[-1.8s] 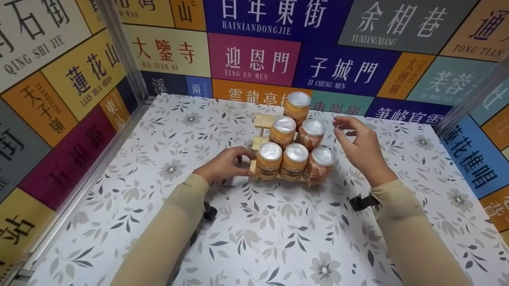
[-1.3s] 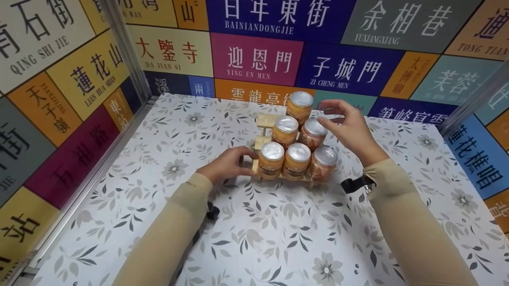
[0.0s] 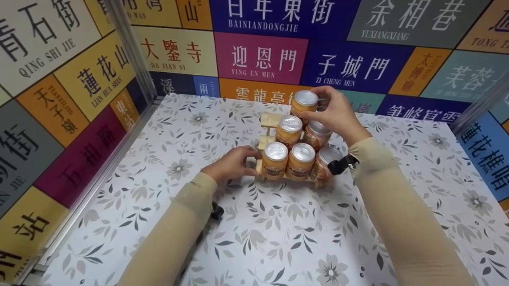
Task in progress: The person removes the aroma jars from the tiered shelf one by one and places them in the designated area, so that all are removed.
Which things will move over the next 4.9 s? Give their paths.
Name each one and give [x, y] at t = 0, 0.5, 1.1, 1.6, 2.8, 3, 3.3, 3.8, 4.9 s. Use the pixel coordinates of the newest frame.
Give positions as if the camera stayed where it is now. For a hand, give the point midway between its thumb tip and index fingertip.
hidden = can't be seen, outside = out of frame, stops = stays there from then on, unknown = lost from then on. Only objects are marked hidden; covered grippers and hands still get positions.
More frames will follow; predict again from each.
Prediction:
orange aroma jar with silver lid: [304, 105] [313, 102] [341, 104] [361, 121] [354, 144] [352, 147] stops
right hand: [310, 99] [321, 94] [350, 95] [369, 111] [362, 136] [361, 139] [361, 139] [364, 134] [329, 126]

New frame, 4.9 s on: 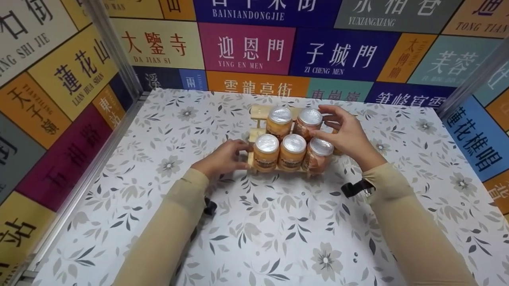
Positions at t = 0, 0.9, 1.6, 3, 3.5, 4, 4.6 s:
reddish-brown aroma jar with silver lid: [308, 124] [308, 123] [320, 113] [377, 131] [371, 138] [367, 141] [365, 142]
right hand: [319, 116] [313, 117] [328, 105] [386, 121] [380, 128] stops

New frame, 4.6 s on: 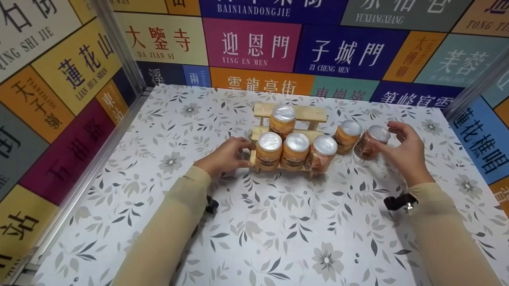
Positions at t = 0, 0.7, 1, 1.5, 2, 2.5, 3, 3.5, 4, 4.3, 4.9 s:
orange aroma jar with silver lid: [282, 121] [282, 121] [282, 121] [282, 121] [282, 121] [283, 119] [284, 120] [291, 113] [310, 109] [330, 111] [363, 120]
right hand: [383, 128] [363, 120] [351, 116] [326, 113] [301, 116] [289, 114] [290, 114] [300, 105] [321, 101] [341, 103] [374, 111]

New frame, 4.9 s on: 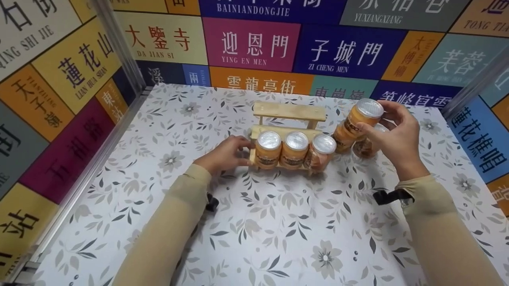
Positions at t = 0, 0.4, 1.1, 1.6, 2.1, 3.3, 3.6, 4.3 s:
orange aroma jar with silver lid: [362, 119] [385, 118] [412, 129] [409, 136] [399, 146] stops
right hand: [373, 110] [395, 109] [424, 118] [420, 127] [411, 136] [394, 134] [377, 136] [340, 144]

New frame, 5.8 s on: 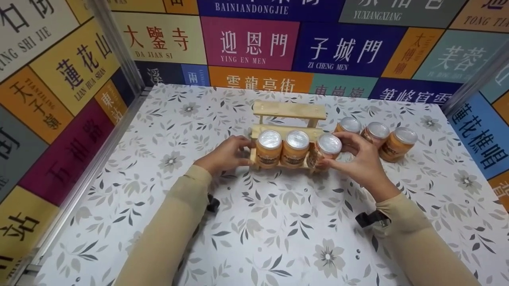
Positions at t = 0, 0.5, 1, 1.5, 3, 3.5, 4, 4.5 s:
reddish-brown aroma jar with silver lid: [324, 151] [343, 152] [347, 155] [348, 155] [351, 152] stops
orange aroma jar with silver lid: [295, 149] [295, 149] [295, 149] [295, 149] [295, 149] [295, 149] [299, 151] [316, 152]
right hand: [333, 145] [352, 145] [356, 147] [356, 146] [308, 142] [302, 141] [306, 143] [325, 144]

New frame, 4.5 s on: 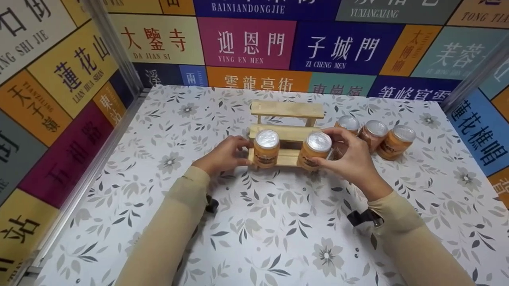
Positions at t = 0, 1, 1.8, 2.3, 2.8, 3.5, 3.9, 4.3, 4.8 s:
orange aroma jar with silver lid: [314, 151] [373, 147] [381, 154] [374, 157] stops
right hand: [323, 143] [383, 139] [390, 145] [383, 148] [383, 149] [369, 146] [343, 146] [311, 147] [285, 143]

